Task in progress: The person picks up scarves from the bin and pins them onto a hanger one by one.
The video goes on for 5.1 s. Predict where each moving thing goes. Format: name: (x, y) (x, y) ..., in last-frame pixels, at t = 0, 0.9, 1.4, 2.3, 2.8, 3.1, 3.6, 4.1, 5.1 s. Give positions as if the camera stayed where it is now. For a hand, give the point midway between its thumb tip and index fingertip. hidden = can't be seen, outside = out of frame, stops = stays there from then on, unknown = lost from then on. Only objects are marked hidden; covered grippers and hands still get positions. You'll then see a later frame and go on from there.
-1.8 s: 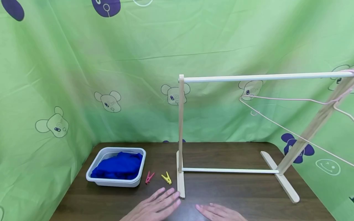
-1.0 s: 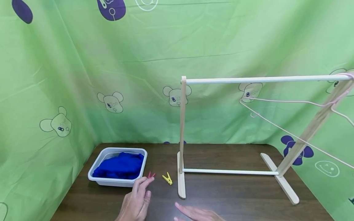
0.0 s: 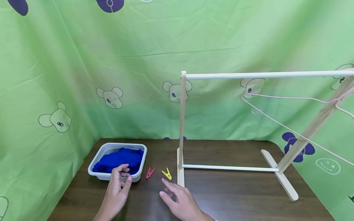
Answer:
left hand: (139, 171) (124, 168) (122, 166) (123, 169) (123, 170) (122, 170) (120, 166) (121, 160) (132, 158)
right hand: (170, 187) (161, 174) (156, 166) (149, 163) stops

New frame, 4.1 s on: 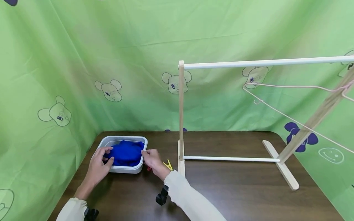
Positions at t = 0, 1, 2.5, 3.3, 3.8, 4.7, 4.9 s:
left hand: (122, 153) (133, 151) (129, 156) (128, 154) (127, 151) (119, 145) (118, 145)

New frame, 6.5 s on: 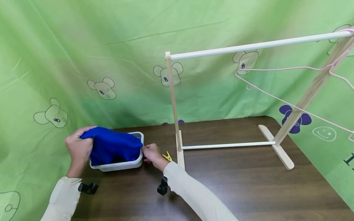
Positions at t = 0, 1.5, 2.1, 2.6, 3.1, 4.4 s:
blue fringed scarf: (112, 146) (103, 143) (98, 139) (95, 138) hidden (91, 134)
left hand: (101, 130) (86, 121) (79, 117) (76, 114) unknown
right hand: (150, 149) (149, 147) (148, 148) (149, 147) (152, 146) (159, 148)

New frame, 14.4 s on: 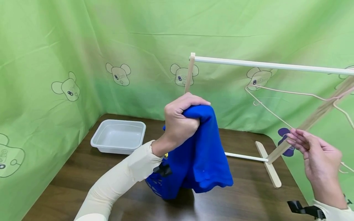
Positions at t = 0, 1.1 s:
blue fringed scarf: (195, 155) (207, 161)
left hand: (211, 106) (227, 113)
right hand: (309, 131) (348, 116)

